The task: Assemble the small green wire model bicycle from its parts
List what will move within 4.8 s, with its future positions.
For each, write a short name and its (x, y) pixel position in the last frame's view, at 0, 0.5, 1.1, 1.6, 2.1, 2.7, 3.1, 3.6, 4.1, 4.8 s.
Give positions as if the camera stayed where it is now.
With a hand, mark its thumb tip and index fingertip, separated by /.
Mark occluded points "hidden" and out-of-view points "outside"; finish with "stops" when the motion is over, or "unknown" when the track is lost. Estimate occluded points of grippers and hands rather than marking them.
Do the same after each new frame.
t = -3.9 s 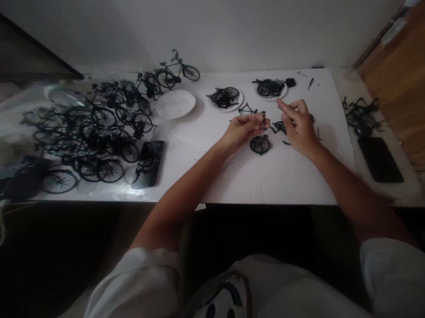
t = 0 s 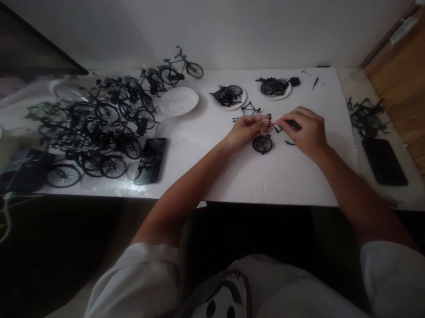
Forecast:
left hand: (271, 119)/(270, 121) (271, 123)/(267, 122) (270, 126)/(266, 123) (270, 125)/(266, 123) (270, 125)/(265, 125) (269, 124)/(262, 124) stops
right hand: (276, 122)/(278, 125) (275, 122)/(279, 125) (276, 121)/(281, 127) (275, 126)/(279, 122) (274, 124)/(284, 129) (274, 127)/(281, 128) (277, 122)/(282, 135) (275, 123)/(283, 135) (281, 116)/(282, 130) (278, 120)/(279, 118)

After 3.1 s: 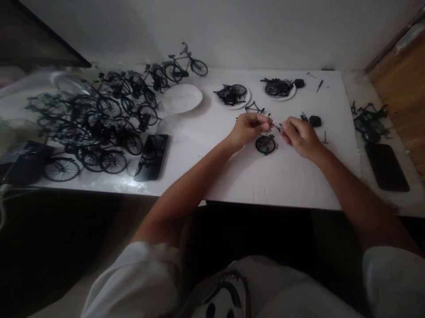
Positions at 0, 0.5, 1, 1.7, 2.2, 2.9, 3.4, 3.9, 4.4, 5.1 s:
small dark-handled screwdriver: (288, 129) (289, 128) (289, 123) (287, 119) (288, 121) (288, 122) (288, 124) (285, 127) stops
right hand: (282, 123)/(285, 136) (280, 124)/(287, 136) (286, 117)/(286, 132) (284, 121)/(283, 120) (284, 125)/(283, 122) (282, 125)/(284, 122) (279, 127)/(283, 124) (275, 130)/(278, 126) (275, 128)/(280, 130) (277, 129)/(280, 124)

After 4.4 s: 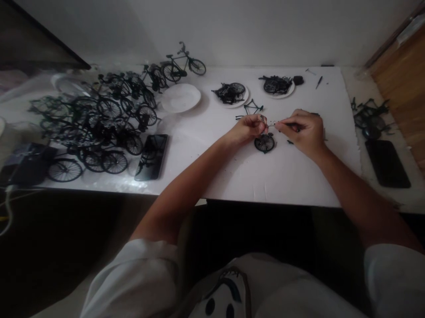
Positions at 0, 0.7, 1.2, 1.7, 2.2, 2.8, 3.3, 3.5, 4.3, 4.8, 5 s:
small dark-handled screwdriver: (283, 125) (285, 125) (277, 130) (278, 129) (280, 130) (280, 128) (277, 130) (278, 130) (277, 131) (278, 134) (278, 135)
right hand: (273, 126)/(278, 128) (275, 127)/(278, 122) (273, 130)/(268, 132) (272, 130)/(270, 139) (273, 125)/(271, 140) (272, 123)/(272, 139) (270, 131)/(267, 139) (271, 129)/(270, 142) (269, 129)/(267, 138) (269, 125)/(269, 143) (269, 128)/(271, 140)

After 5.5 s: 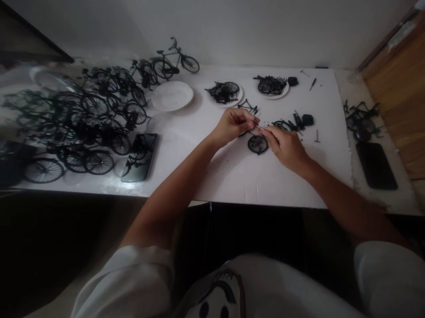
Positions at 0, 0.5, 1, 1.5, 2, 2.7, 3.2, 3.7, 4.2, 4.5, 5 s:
small dark-handled screwdriver: (269, 133) (271, 134) (274, 130) (273, 132) (277, 129) (278, 130) (276, 127) (275, 126) (274, 126) (272, 131) (271, 134)
left hand: (258, 125)/(252, 125) (262, 127)/(252, 128) (263, 124)/(256, 123) (263, 123)/(253, 124) (263, 122)/(260, 122) (263, 121)/(259, 121) (261, 121)/(255, 123) (260, 126)/(254, 124) (256, 126)/(253, 127) (257, 131)/(253, 128) (258, 135)/(252, 132)
right hand: (263, 132)/(259, 137) (264, 123)/(264, 141) (263, 129)/(267, 138) (266, 128)/(261, 142) (271, 123)/(272, 142) (271, 123)/(267, 139) (269, 126)/(272, 127) (268, 127)/(269, 126) (266, 128)/(266, 130) (263, 132)/(257, 133) (261, 131)/(260, 144)

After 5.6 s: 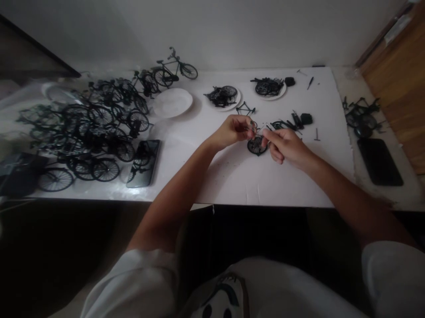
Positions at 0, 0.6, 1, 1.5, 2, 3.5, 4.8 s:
left hand: (259, 136)/(251, 134) (258, 127)/(247, 128) (259, 128)/(247, 129) (259, 133)/(248, 132) (259, 134)/(249, 133) (262, 135)/(250, 133) (262, 127)/(250, 136)
right hand: (262, 127)/(265, 146) (259, 135)/(256, 140) (260, 136)/(256, 136) (259, 132)/(255, 147) (258, 130)/(256, 146) (261, 128)/(259, 146) (263, 131)/(264, 149)

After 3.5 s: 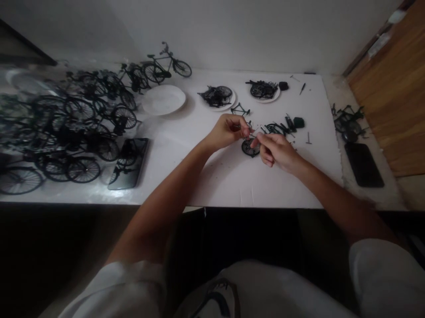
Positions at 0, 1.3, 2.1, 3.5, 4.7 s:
left hand: (256, 136)/(244, 134) (257, 129)/(245, 137) (256, 124)/(248, 133) (257, 126)/(248, 135) (255, 133)/(243, 135)
right hand: (256, 129)/(253, 147) (258, 132)/(258, 150) (256, 137)/(250, 142) (255, 135)/(260, 141) (256, 138)/(252, 150)

